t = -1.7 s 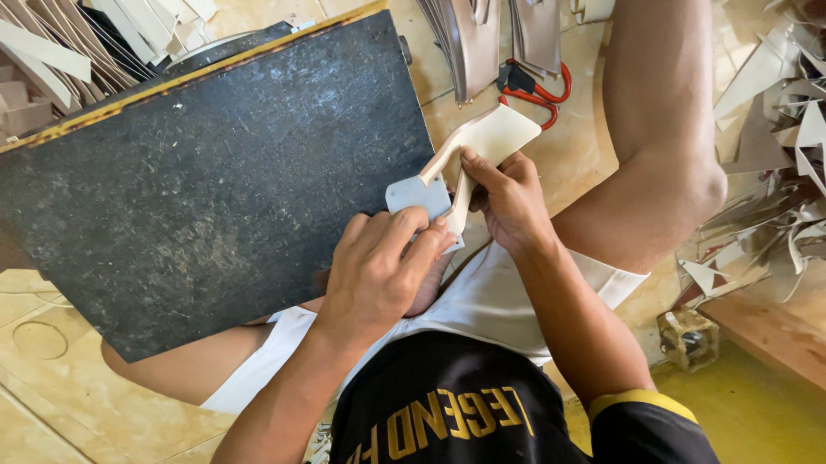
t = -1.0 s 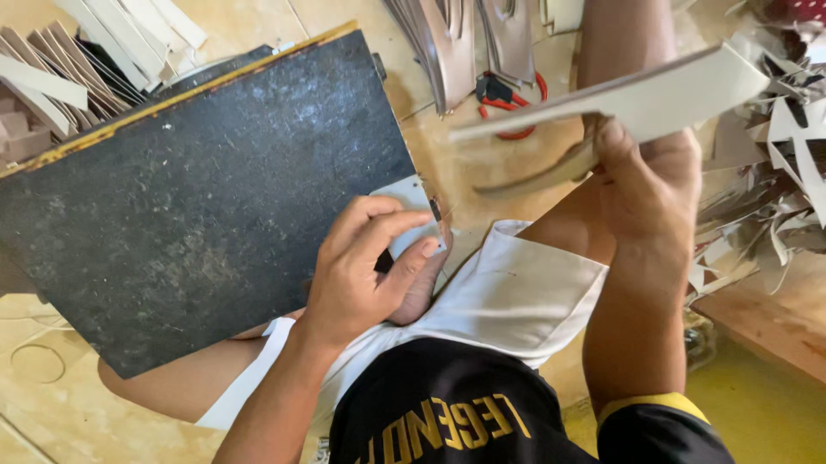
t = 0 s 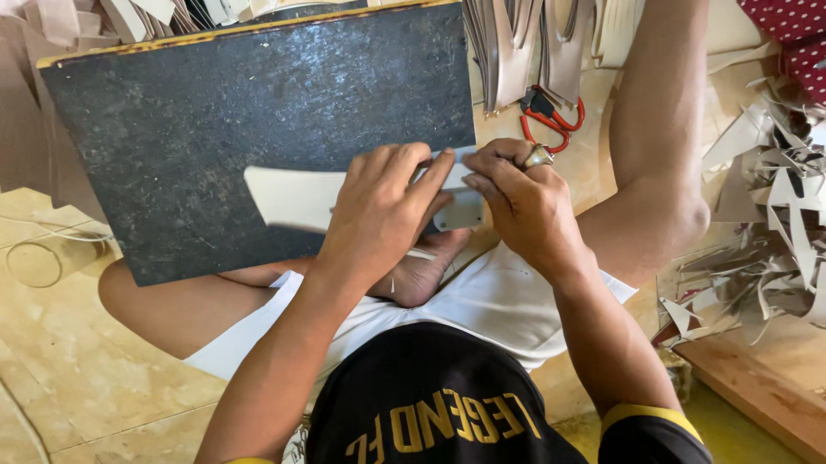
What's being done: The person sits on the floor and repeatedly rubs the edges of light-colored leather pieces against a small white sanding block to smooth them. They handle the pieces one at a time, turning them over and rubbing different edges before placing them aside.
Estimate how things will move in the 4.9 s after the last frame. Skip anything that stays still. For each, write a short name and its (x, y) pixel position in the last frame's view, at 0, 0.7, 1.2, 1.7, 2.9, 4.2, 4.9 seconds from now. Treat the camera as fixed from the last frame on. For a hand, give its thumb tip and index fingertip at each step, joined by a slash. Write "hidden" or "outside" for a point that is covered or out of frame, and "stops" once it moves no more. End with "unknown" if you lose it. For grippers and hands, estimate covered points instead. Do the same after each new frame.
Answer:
Y-shaped leather piece: (312, 200) (318, 192) (355, 203) (470, 150) (500, 171) (588, 4) (555, 41)
left hand: (444, 200)/(449, 159) (436, 202)/(448, 178) (462, 203)/(474, 168) (457, 203)/(455, 173) (474, 196)/(467, 187) (452, 190)/(460, 171) (94, 133)/(22, 105)
right hand: (472, 178)/(471, 159) (491, 179)/(470, 163) (486, 154)/(483, 167) (489, 138)/(487, 158) (510, 123)/(517, 140) (567, 21)/(618, 7) (555, 122)/(585, 102)

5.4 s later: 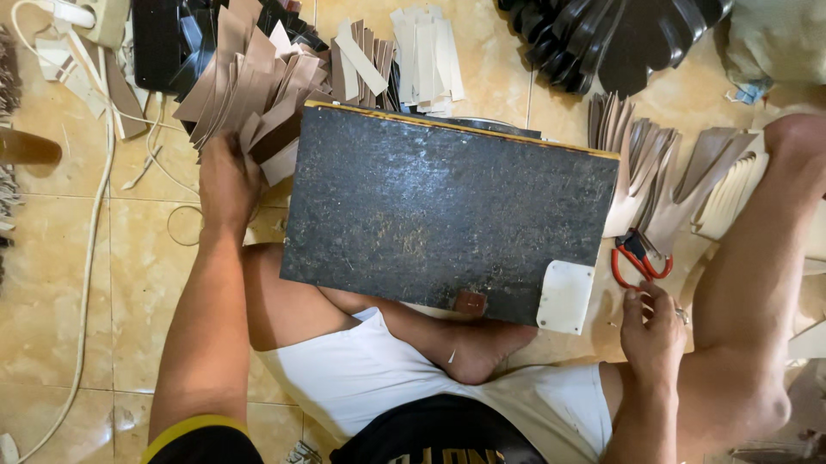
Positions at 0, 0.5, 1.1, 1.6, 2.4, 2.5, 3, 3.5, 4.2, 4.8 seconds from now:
Y-shaped leather piece: (252, 129) (216, 143) (495, 302) (560, 299) (553, 331) (553, 329) (570, 316) (576, 308) (569, 308) (710, 320)
left hand: (248, 156)/(239, 142) (217, 163)/(190, 140) (442, 277)/(440, 223) (550, 308)/(564, 281) (557, 312)/(567, 301) (561, 311)/(566, 301) (560, 309)/(562, 299) (562, 309)/(570, 293) (577, 316)/(576, 302) (633, 377)/(629, 318)
right hand: (632, 294)/(644, 284) (638, 321)/(645, 310) (547, 310)/(549, 281) (573, 315)/(582, 288) (580, 290)/(583, 288) (580, 283)/(577, 289) (581, 271)/(576, 285) (576, 267)/(573, 280) (579, 275)/(576, 285) (707, 381)/(704, 378)

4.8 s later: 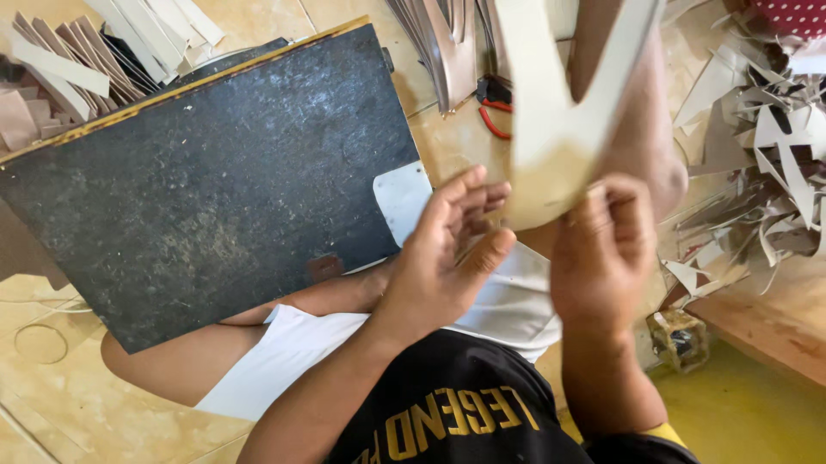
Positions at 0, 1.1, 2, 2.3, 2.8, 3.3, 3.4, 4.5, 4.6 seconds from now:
Y-shaped leather piece: (561, 129) (303, 221) (352, 193) (370, 179) (403, 178) (410, 178) (404, 184) (436, 217) (441, 213)
left hand: (496, 242)/(479, 177) (416, 240)/(416, 213) (423, 225)/(418, 204) (418, 213)/(415, 204) (430, 210)/(436, 195) (442, 225)/(447, 199) (444, 226)/(446, 201) (413, 211)/(413, 178) (420, 225)/(407, 191)
right hand: (582, 195)/(580, 194) (444, 208)/(435, 197) (445, 164)/(445, 180) (445, 155)/(446, 172) (444, 141)/(446, 158) (485, 136)/(477, 157) (457, 172)/(458, 174) (454, 203)/(455, 168) (456, 199)/(449, 173)

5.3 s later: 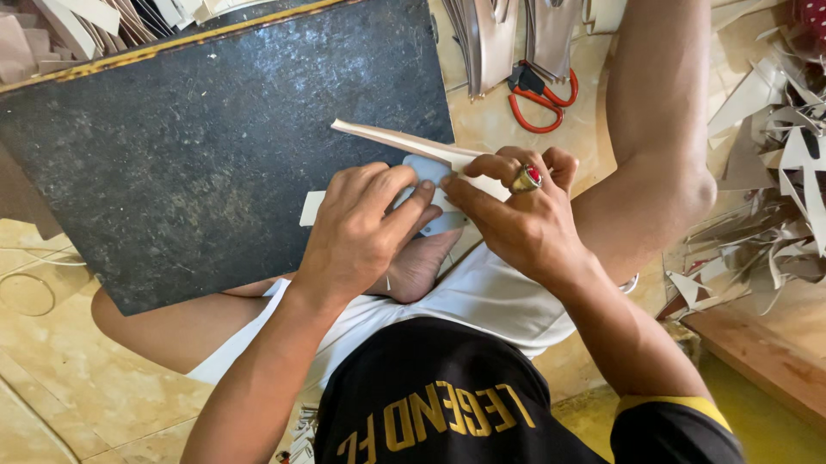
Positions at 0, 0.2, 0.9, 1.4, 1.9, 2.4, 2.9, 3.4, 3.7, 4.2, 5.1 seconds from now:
Y-shaped leather piece: (472, 178) (465, 168) (484, 152) (484, 132) (501, 117) (696, 102) (320, 217) (300, 231) (302, 227) (324, 265) (446, 191)
left hand: (434, 218)/(428, 190) (422, 217)/(424, 199) (458, 216)/(454, 186) (457, 211)/(455, 183) (467, 204)/(461, 180) (487, 222)/(473, 151) (293, 204)/(232, 162) (434, 214)/(440, 179) (431, 220)/(437, 198) (440, 199)/(444, 176) (451, 197)/(445, 177)
right hand: (463, 201)/(444, 184) (476, 209)/(449, 188) (473, 169)/(468, 161) (476, 147)/(470, 149) (489, 127)/(481, 129) (652, 124)/(670, 105) (461, 182)/(459, 154) (469, 191)/(457, 173) (488, 202)/(455, 183) (469, 149)/(465, 159) (471, 116)/(471, 135)

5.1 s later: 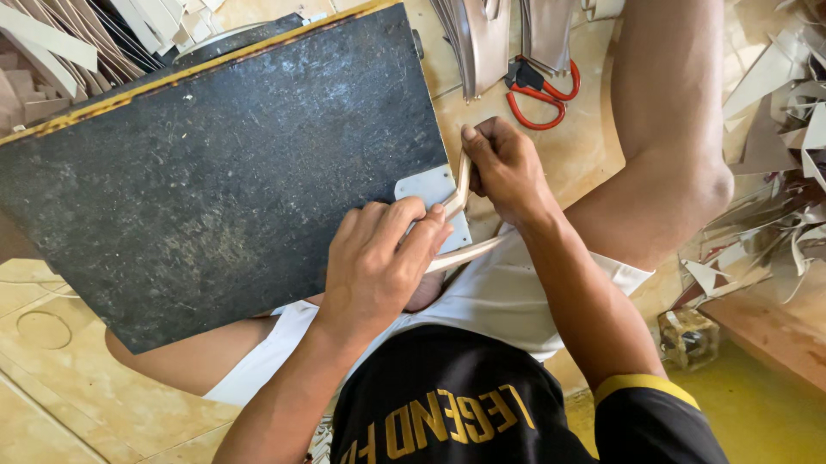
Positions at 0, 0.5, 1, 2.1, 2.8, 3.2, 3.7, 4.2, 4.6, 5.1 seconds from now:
Y-shaped leather piece: (445, 213) (464, 226) (483, 206) (532, 293) (572, 8) (525, 47) stops
Y-shaped leather piece: hidden hidden hidden hidden hidden hidden outside outside (342, 287) (419, 257)
left hand: (448, 233)/(440, 214) (453, 229)/(443, 212) (461, 223)/(443, 224) (525, 257)/(524, 238) (325, 256)/(299, 211) outside (35, 195)/outside outside (172, 326)/(135, 301) (415, 268)/(416, 234)
right hand: (468, 129)/(470, 147) (473, 119)/(477, 138) (495, 111)/(505, 128) (641, 260)/(587, 210) outside (530, 40)/outside (546, 100)/(590, 62) (572, 169)/(587, 141) (411, 253)/(424, 211) (443, 240)/(437, 221)

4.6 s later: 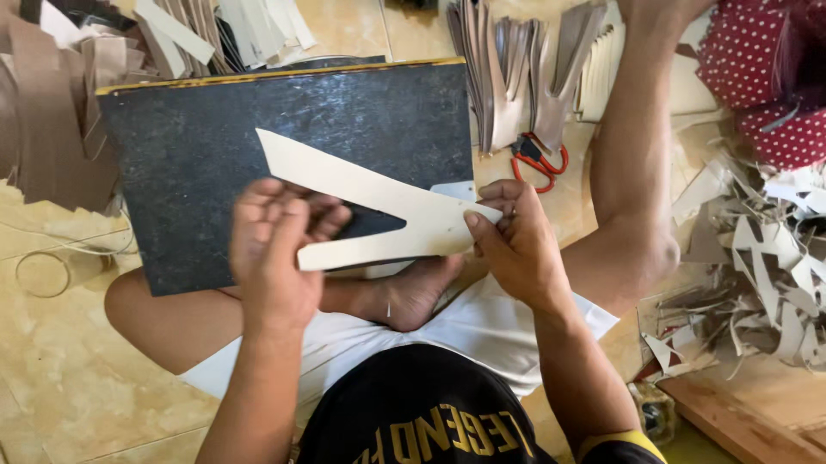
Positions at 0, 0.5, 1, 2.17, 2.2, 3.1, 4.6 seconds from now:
Y-shaped leather piece: (416, 222) (473, 223) (367, 223) (482, 240) (481, 240) (491, 225) (381, 212)
left hand: (296, 199)/(275, 174) (467, 232)/(477, 201) (465, 254)/(471, 222) (481, 227)/(472, 219) (481, 228)/(472, 219) (485, 231)/(484, 212) (375, 222)/(381, 169)
right hand: (467, 220)/(481, 192) (494, 213)/(494, 195) (509, 233)/(488, 213) (497, 186)/(492, 200) (497, 185)/(492, 199) (495, 182)/(500, 195) (503, 234)/(504, 209)

